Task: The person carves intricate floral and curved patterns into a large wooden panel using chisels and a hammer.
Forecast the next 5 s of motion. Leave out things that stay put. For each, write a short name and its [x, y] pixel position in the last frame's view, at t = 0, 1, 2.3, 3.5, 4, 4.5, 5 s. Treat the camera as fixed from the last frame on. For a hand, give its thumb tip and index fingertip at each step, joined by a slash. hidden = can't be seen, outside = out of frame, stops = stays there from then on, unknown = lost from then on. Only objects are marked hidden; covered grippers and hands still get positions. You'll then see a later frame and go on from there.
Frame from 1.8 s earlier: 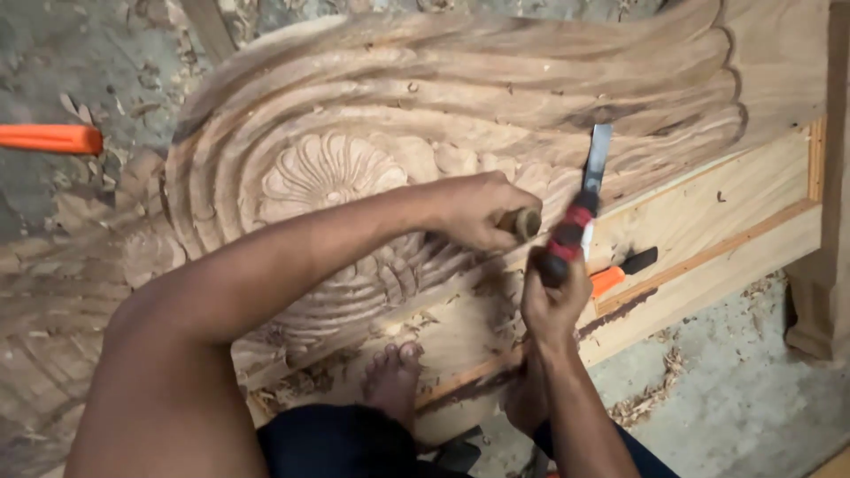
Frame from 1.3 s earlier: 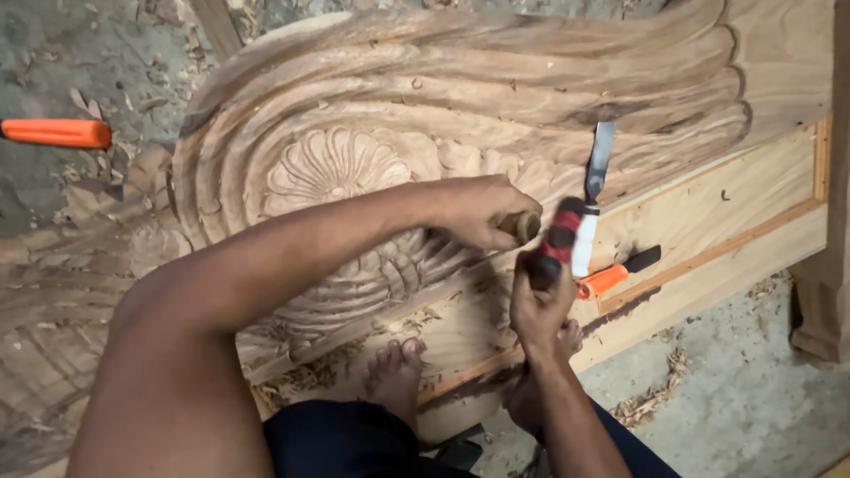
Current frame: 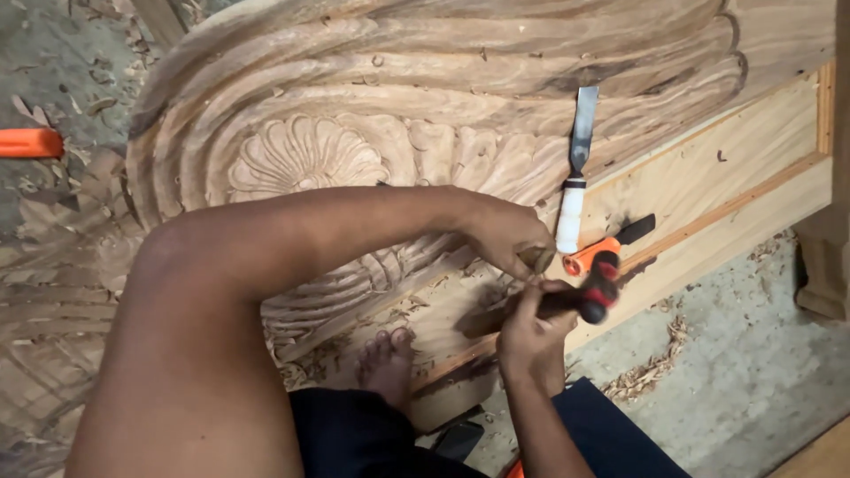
red and black ball-peen hammer with wooden handle: [571, 297] [594, 221] [589, 202] [541, 240] [537, 238] [474, 213] [471, 216]
wooden-handled carving chisel: [526, 252] [533, 183] [523, 168] [497, 220] [486, 178] [314, 276] [270, 169]
left hand: [527, 286]/[532, 270] [540, 202]/[547, 190] [528, 183]/[536, 174] [503, 243]/[510, 233] [481, 200]/[494, 194] [375, 308]/[404, 308] [229, 107]/[229, 127]
right hand: [533, 283]/[547, 285] [560, 223]/[571, 221] [544, 205]/[556, 204] [501, 259]/[515, 251] [501, 243]/[515, 238] [458, 221]/[470, 217] [453, 221]/[470, 224]

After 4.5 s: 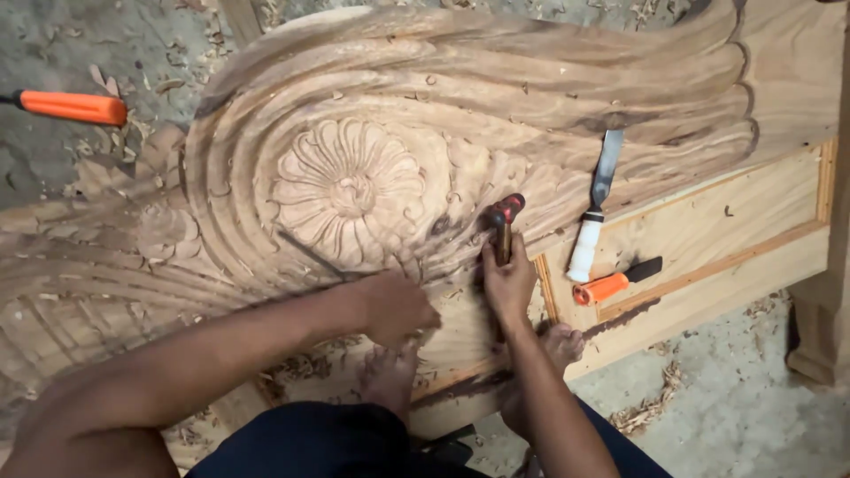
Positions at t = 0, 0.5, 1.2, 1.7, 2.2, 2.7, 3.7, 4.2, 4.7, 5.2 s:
red and black ball-peen hammer with wooden handle: [502, 239] [499, 242] [500, 241] [402, 181] [339, 116] [319, 57] [525, 106] [581, 155] [610, 211] [606, 243]
wooden-handled carving chisel: [348, 276] [341, 170] [331, 189] [321, 210] [329, 183] [340, 159] [441, 166] [506, 161] [560, 181] [571, 175]
left hand: [402, 314]/[427, 319] [319, 110]/[313, 127] [287, 137]/[291, 154] [288, 170]/[284, 183] [283, 134]/[286, 134] [328, 90]/[322, 112] [505, 115]/[500, 107] [552, 165]/[552, 158] [574, 203]/[570, 197] [586, 216]/[586, 202]
right hand: [486, 245]/[498, 243] [482, 243]/[496, 249] [484, 247]/[494, 239] [356, 231]/[377, 183] [291, 123]/[255, 98] [348, 84]/[329, 59] [546, 127]/[542, 110] [581, 167]/[590, 157] [589, 212]/[597, 203] [573, 248]/[581, 241]

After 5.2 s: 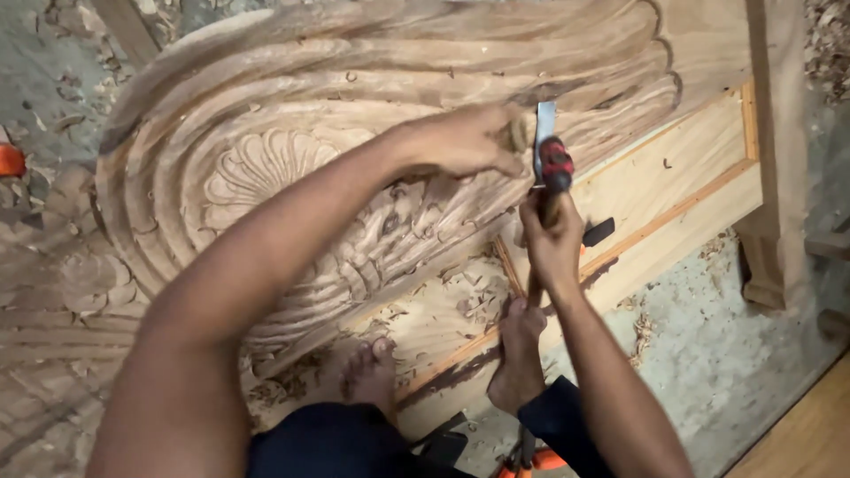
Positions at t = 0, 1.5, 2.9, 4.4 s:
red and black ball-peen hammer with wooden handle: [551, 199] [550, 302] [559, 230] [542, 276]
wooden-handled carving chisel: [502, 137] [519, 266] [511, 197] [491, 240]
left hand: [523, 175]/[522, 162] [509, 293]/[509, 290] [519, 222]/[526, 215] [490, 267]/[499, 266]
right hand: [521, 210]/[528, 202] [518, 305]/[527, 304] [537, 237]/[547, 230] [508, 276]/[518, 268]

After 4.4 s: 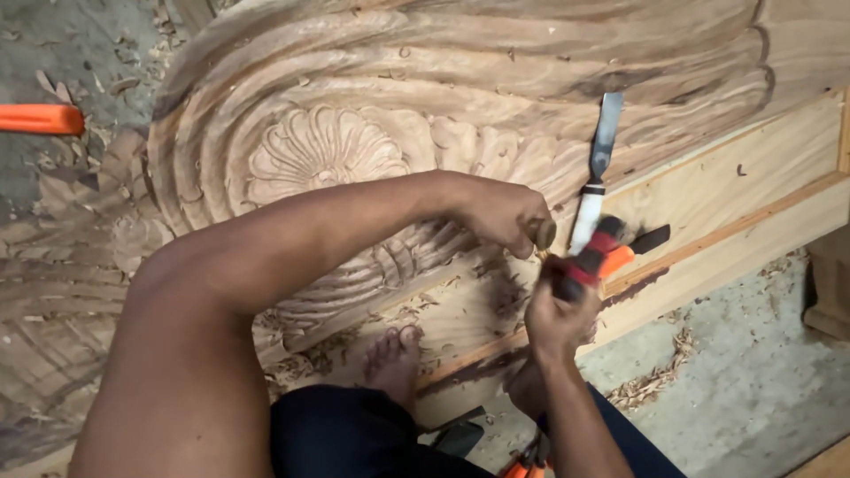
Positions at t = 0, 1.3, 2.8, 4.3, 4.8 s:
red and black ball-peen hammer with wooden handle: [578, 272] [558, 289] [551, 365] [577, 279] [568, 246]
wooden-handled carving chisel: [527, 228] [495, 204] [444, 279] [543, 230] [537, 211]
left hand: [523, 257]/[533, 257] [502, 230]/[510, 221] [463, 372]/[475, 363] [538, 253]/[538, 251] [533, 236]/[538, 232]
right hand: [541, 268]/[552, 260] [524, 281]/[530, 277] [519, 349]/[520, 346] [546, 272]/[554, 270] [546, 254]/[560, 247]

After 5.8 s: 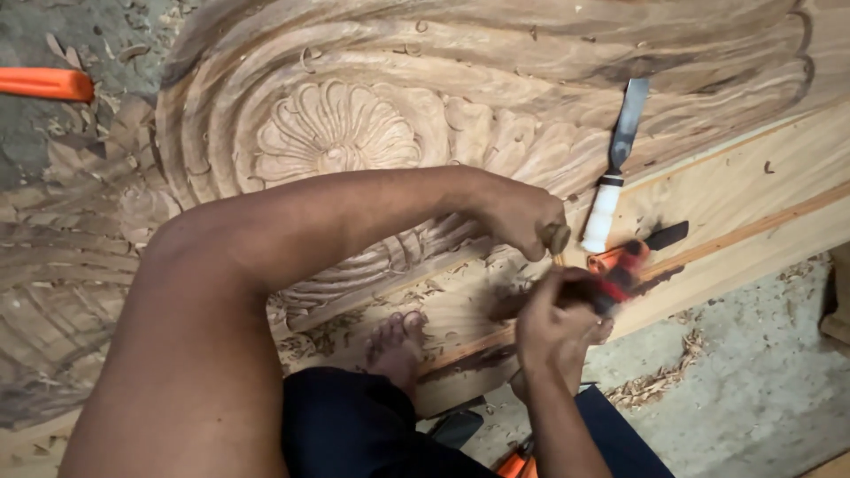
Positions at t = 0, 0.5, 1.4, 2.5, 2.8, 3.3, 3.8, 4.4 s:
red and black ball-peen hammer with wooden handle: [584, 288] [571, 311] [543, 313] [474, 201] stops
wooden-handled carving chisel: [542, 232] [526, 251] [500, 268] [236, 307] [237, 352] [238, 344] [161, 414] [190, 381]
left hand: [531, 257]/[532, 252] [513, 280]/[514, 273] [484, 294]/[483, 291] [322, 321]/[319, 315] [316, 325]/[313, 321] [322, 325]/[314, 321] [184, 413]/[194, 389] [228, 372]/[225, 362]
right hand: [541, 274]/[541, 270] [529, 288]/[539, 283] [511, 290]/[521, 288] [382, 215]/[344, 191] [479, 262]/[445, 265] [474, 272]/[465, 261] [453, 153]/[430, 132] [373, 208]/[319, 203]

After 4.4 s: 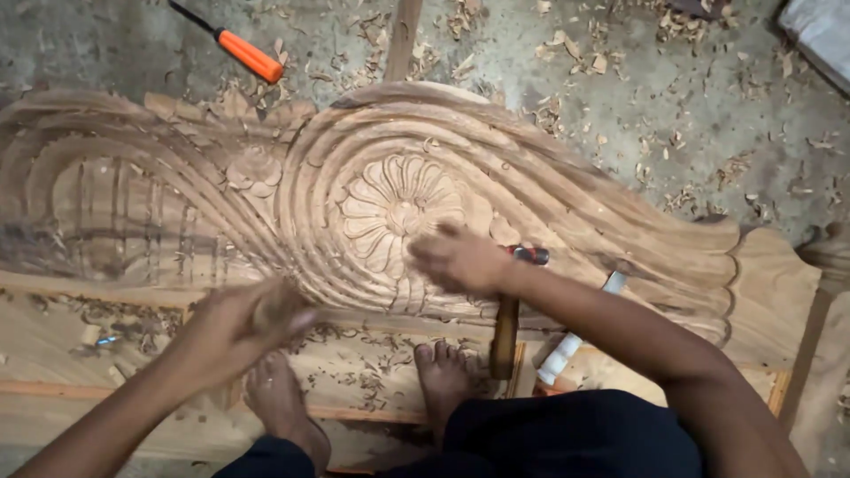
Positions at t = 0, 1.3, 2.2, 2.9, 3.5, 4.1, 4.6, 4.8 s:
red and black ball-peen hammer with wooden handle: [507, 313] [510, 252] [466, 156] [435, 141] [478, 146] [532, 164] [569, 233] [572, 258]
wooden-handled carving chisel: [270, 312] [360, 203] [379, 244] [392, 216] [422, 213] [477, 182] [517, 214] [533, 229]
left hand: [304, 320]/[294, 315] [338, 147]/[338, 160] [395, 223]/[394, 238] [388, 163]/[384, 162] [442, 161]/[436, 157] [506, 182]/[501, 182] [536, 216]/[535, 215] [545, 237]/[546, 239]
right hand: [436, 277]/[406, 253] [499, 263]/[503, 249] [457, 180]/[465, 165] [410, 144]/[405, 139] [476, 152]/[470, 145] [535, 183]/[534, 169] [569, 240]/[575, 225] [570, 259]/[581, 250]

